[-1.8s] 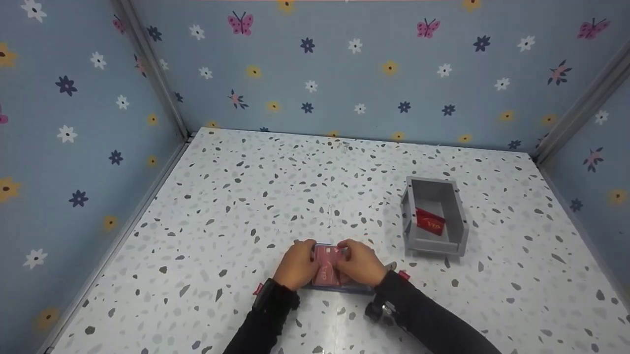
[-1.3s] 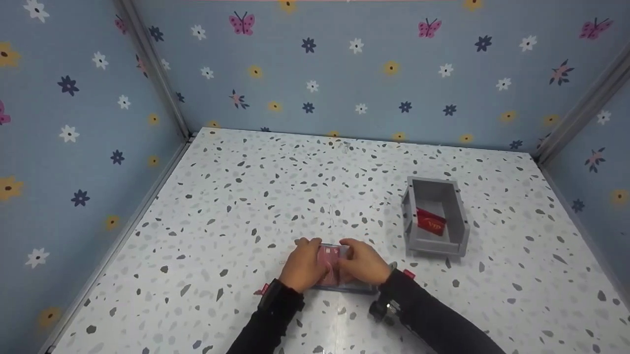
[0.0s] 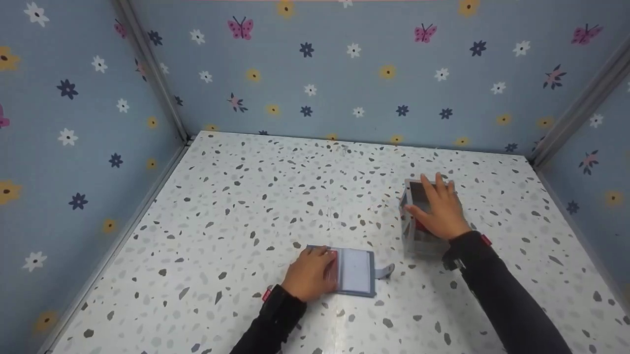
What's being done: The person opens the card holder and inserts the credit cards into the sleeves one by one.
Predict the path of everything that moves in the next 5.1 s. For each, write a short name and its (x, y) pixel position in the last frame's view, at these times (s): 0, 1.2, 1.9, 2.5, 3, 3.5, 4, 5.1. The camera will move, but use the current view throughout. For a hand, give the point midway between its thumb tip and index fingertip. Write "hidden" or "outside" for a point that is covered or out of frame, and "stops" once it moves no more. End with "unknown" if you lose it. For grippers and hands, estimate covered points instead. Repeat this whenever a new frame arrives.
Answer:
red VIP card: hidden (421, 219) (421, 217) (426, 211) (411, 199) (376, 223) (361, 249) (360, 253)
left hand: (329, 264) (330, 264) (330, 264) (329, 264) (330, 265) (328, 265) (328, 264) (343, 237)
right hand: (408, 187) (411, 218) (415, 212) (426, 196) (413, 188) (379, 214) (364, 241) (362, 246)

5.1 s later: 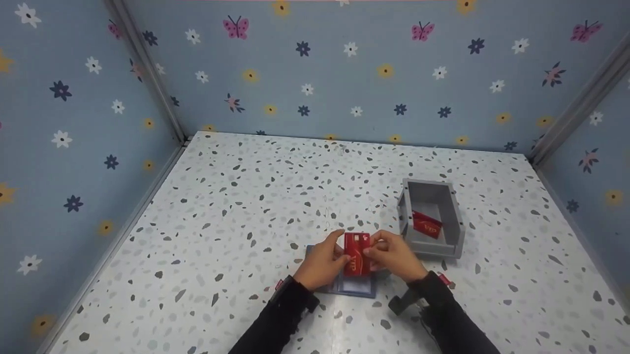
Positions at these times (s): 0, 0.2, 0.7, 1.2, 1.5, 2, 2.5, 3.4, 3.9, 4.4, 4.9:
red VIP card: (357, 254) (357, 254) (341, 248) (330, 255) (328, 261) (332, 267) (337, 268) (351, 271) stops
left hand: (340, 238) (340, 239) (326, 233) (317, 238) (314, 243) (318, 250) (321, 255) (337, 265) (341, 254) (328, 264) (326, 267)
right hand: (359, 247) (359, 246) (357, 243) (351, 261) (354, 265) (355, 266) (355, 267) (354, 265) (354, 265) (352, 257) (372, 225)

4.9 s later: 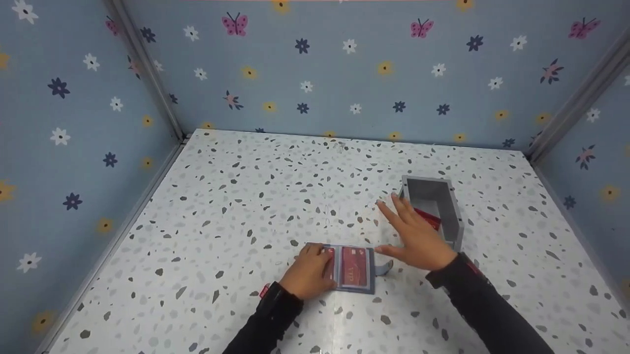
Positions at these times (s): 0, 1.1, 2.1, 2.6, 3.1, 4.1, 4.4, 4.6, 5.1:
red VIP card: (428, 219) (418, 216) (418, 216) (422, 215) (420, 201) (382, 253) stops
left hand: (326, 264) (325, 264) (326, 263) (325, 263) (326, 264) (347, 261) (353, 261) stops
right hand: (372, 222) (406, 205) (414, 207) (419, 206) (419, 193) (380, 243) stops

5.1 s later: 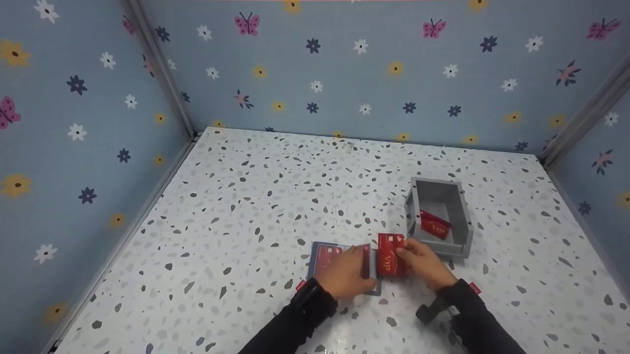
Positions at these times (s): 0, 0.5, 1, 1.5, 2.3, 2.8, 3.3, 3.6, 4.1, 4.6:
red VIP card: (392, 255) (387, 255) (367, 257) (356, 264) (351, 266) (343, 265) (337, 264) stops
left hand: (365, 262) (334, 244) (317, 242) (315, 247) (314, 247) (312, 247) (314, 247) (315, 247) (317, 248) (319, 254)
right hand: (390, 247) (385, 247) (365, 250) (353, 257) (350, 258) (343, 252) (337, 251) (332, 249) (334, 244) (352, 221)

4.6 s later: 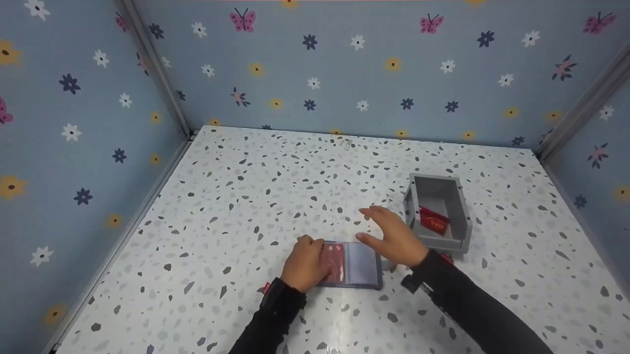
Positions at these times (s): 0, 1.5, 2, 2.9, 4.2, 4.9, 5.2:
red VIP card: (434, 220) (425, 213) (424, 214) (436, 200) (358, 250) (356, 249) (352, 248)
left hand: (319, 252) (325, 256) (325, 256) (326, 256) (330, 252) (341, 234) (337, 232)
right hand: (352, 218) (413, 203) (418, 216) (434, 186) (360, 241) stops

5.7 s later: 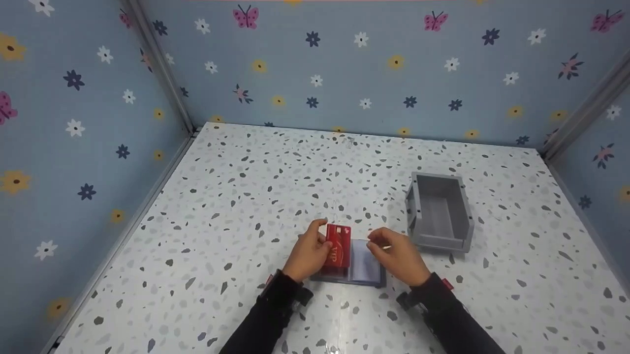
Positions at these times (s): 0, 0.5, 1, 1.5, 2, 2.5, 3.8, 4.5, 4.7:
blue card holder: (349, 264) (351, 262) (351, 262) (351, 262) (350, 261) (350, 262) (349, 260) (365, 260) (365, 258)
red VIP card: (338, 246) (341, 255) (344, 256) (350, 258) (362, 260) (363, 262) (367, 262) (367, 262) hidden
left hand: (323, 227) (328, 235) (330, 238) (336, 242) (345, 245) (347, 249) (324, 247) (362, 246) (367, 250)
right hand: (360, 239) (365, 259) (366, 261) (366, 261) (366, 259) (366, 259) (366, 265) (378, 257) (384, 256)

